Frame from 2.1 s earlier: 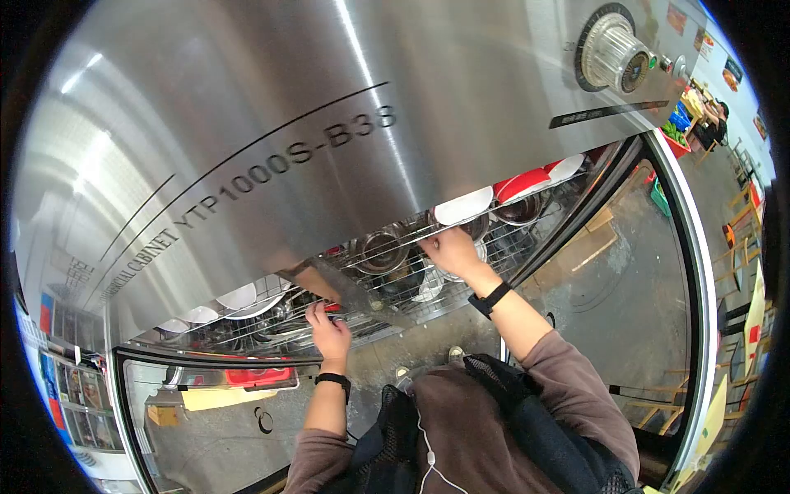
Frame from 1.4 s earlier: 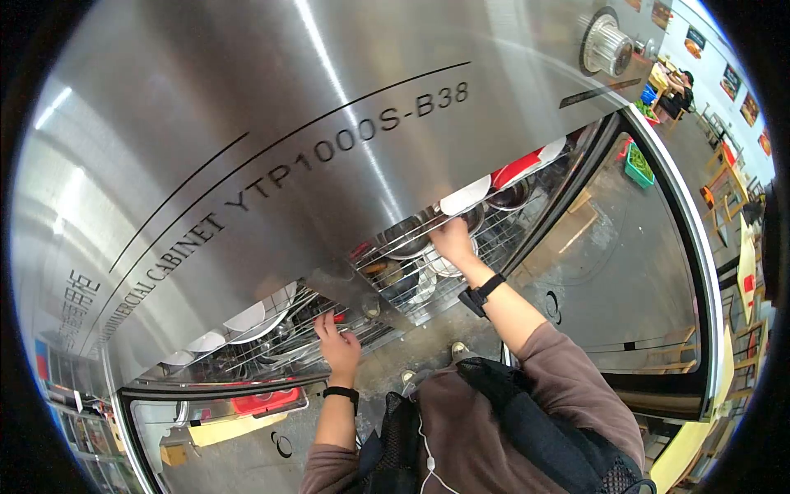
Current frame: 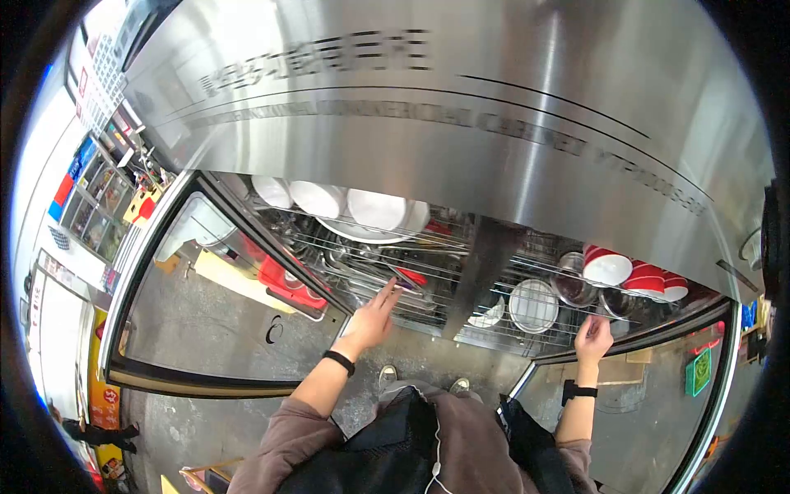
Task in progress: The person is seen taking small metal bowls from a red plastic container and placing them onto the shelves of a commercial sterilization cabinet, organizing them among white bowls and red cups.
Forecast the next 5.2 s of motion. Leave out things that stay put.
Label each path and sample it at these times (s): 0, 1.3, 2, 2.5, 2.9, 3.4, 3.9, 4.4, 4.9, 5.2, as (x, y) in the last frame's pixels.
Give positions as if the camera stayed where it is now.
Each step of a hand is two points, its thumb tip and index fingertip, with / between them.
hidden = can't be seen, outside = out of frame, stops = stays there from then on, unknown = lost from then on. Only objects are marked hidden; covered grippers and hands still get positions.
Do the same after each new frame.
red bowl with white interior: (607, 268) (607, 268) (607, 268) (607, 268) (607, 268) (607, 268) (607, 268) (607, 263) (613, 270) (570, 255)
left hand: (386, 320)/(397, 288) (323, 238)/(318, 211) (322, 235)/(319, 211) (323, 235)/(319, 210) (321, 234)/(320, 210) (324, 232)/(325, 211) (327, 227)/(327, 207) (333, 226)/(326, 205) stops
right hand: (590, 317)/(592, 320) (405, 214)/(422, 221) (402, 214)/(415, 221) (398, 214)/(413, 222) (396, 215)/(411, 222) (388, 211)/(403, 221) (547, 282)/(544, 302) (626, 252)/(614, 248) (633, 279)/(627, 283) (582, 250)/(578, 250)

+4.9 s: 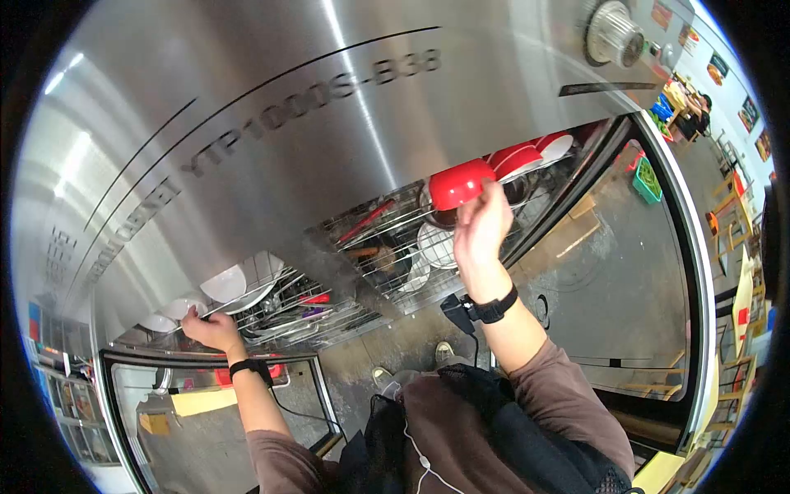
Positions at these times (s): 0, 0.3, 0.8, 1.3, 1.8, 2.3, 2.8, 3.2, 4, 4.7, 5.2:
red bowl with white interior: (460, 184) (400, 205) hidden hidden hidden hidden hidden hidden hidden hidden hidden
red bowl with white interior: hidden hidden hidden hidden (429, 186) (449, 164) (367, 196) hidden hidden hidden hidden
right hand: (486, 179)/(481, 188) (401, 196)/(400, 198) (333, 179)/(332, 165) (329, 181)/(328, 166) (414, 183)/(434, 186) (433, 184)/(438, 177) (373, 206)/(372, 190) (344, 180)/(338, 166) (430, 189)/(438, 186) (375, 177)/(378, 165) (378, 171)/(370, 154)

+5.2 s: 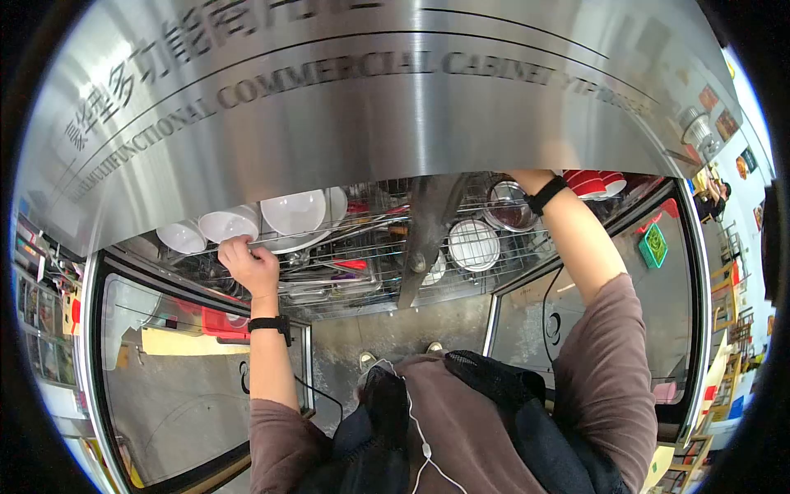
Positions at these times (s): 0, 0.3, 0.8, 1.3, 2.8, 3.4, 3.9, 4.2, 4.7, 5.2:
red bowl with white interior: (589, 189) (589, 189) (589, 189) (585, 188) (391, 205) (383, 201) stops
red bowl with white interior: hidden hidden hidden hidden (580, 188) (580, 188) (584, 186) (586, 183) (518, 183) (463, 197)
right hand: (486, 156)/(483, 139) (478, 158)/(476, 141) (478, 157)/(479, 140) (602, 186)/(593, 188) (446, 181)/(450, 163) (472, 168)/(478, 159) (584, 170)/(583, 175) (585, 178)/(579, 181) (527, 197)/(527, 189) (474, 203)/(462, 197)

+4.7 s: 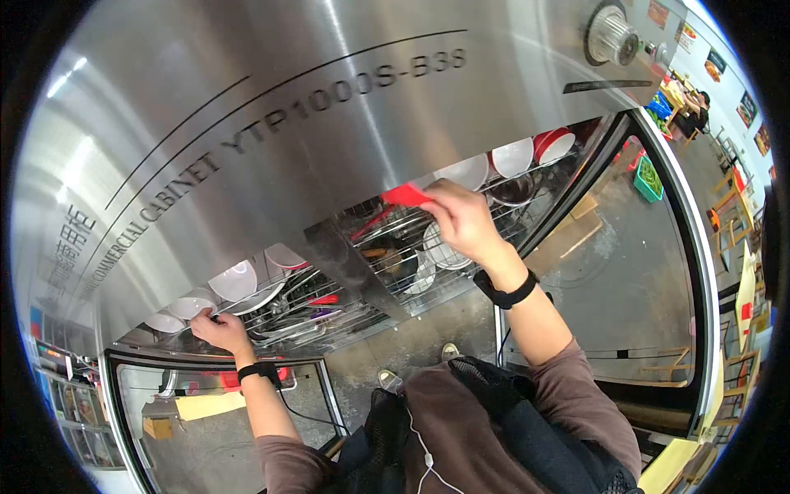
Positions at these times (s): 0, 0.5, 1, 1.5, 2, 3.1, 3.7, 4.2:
red bowl with white interior: (409, 195) (373, 223) (352, 217) stops
red bowl with white interior: (511, 157) (511, 157) (514, 162) (503, 151) (414, 190) (407, 195) stops
red bowl with white interior: (555, 146) (555, 146) (555, 146) (555, 146) (555, 146) (555, 146) (559, 141) (496, 153)
right hand: (426, 205)/(425, 196) (382, 226)/(370, 223) (493, 154)/(502, 160) (505, 156)/(511, 149) (449, 207)/(439, 193) (508, 155)/(514, 162) (556, 141)/(557, 141) (499, 168)/(501, 159)

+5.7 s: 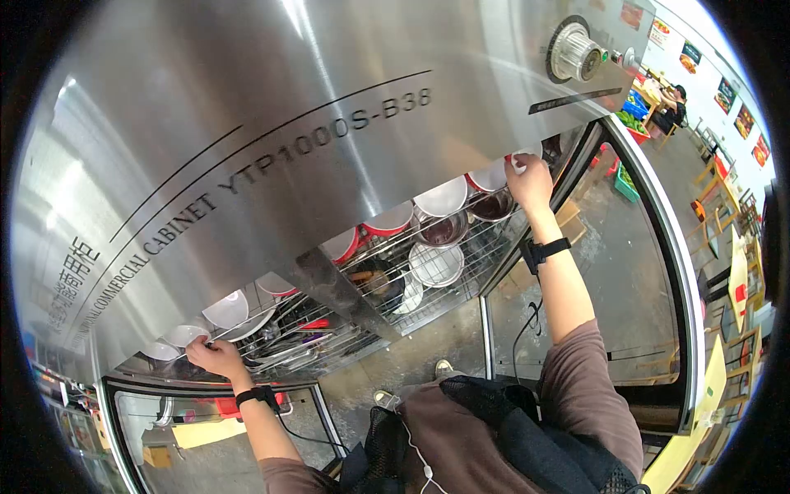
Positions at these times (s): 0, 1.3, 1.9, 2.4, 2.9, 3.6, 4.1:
red bowl with white interior: hidden (510, 164) (510, 164) (510, 164) (515, 164) (520, 163) (439, 200)
right hand: (510, 164)/(516, 159) (336, 218)/(336, 205) (344, 202)/(341, 184) (329, 183)/(324, 166) (470, 157)/(483, 149) (515, 161)/(516, 156) (438, 206)/(437, 195)

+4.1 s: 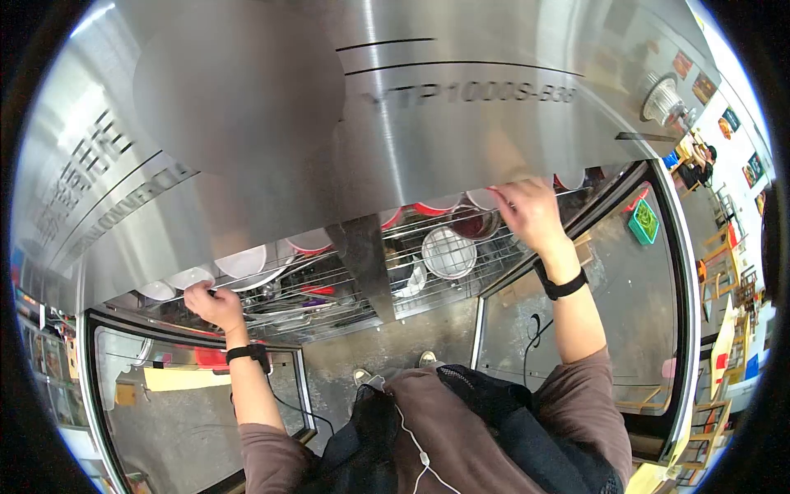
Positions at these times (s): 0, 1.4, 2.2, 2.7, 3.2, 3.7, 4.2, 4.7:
red bowl with white interior: hidden hidden (530, 187) (538, 178) (443, 200) (432, 209) (436, 201) (436, 201)
right hand: (495, 198)/(497, 187) (392, 176)/(386, 155) (522, 188)/(523, 183) (545, 185)/(547, 179) (455, 205)/(455, 198) (453, 215)/(444, 206) (523, 190)/(525, 182) (548, 186)/(548, 177)

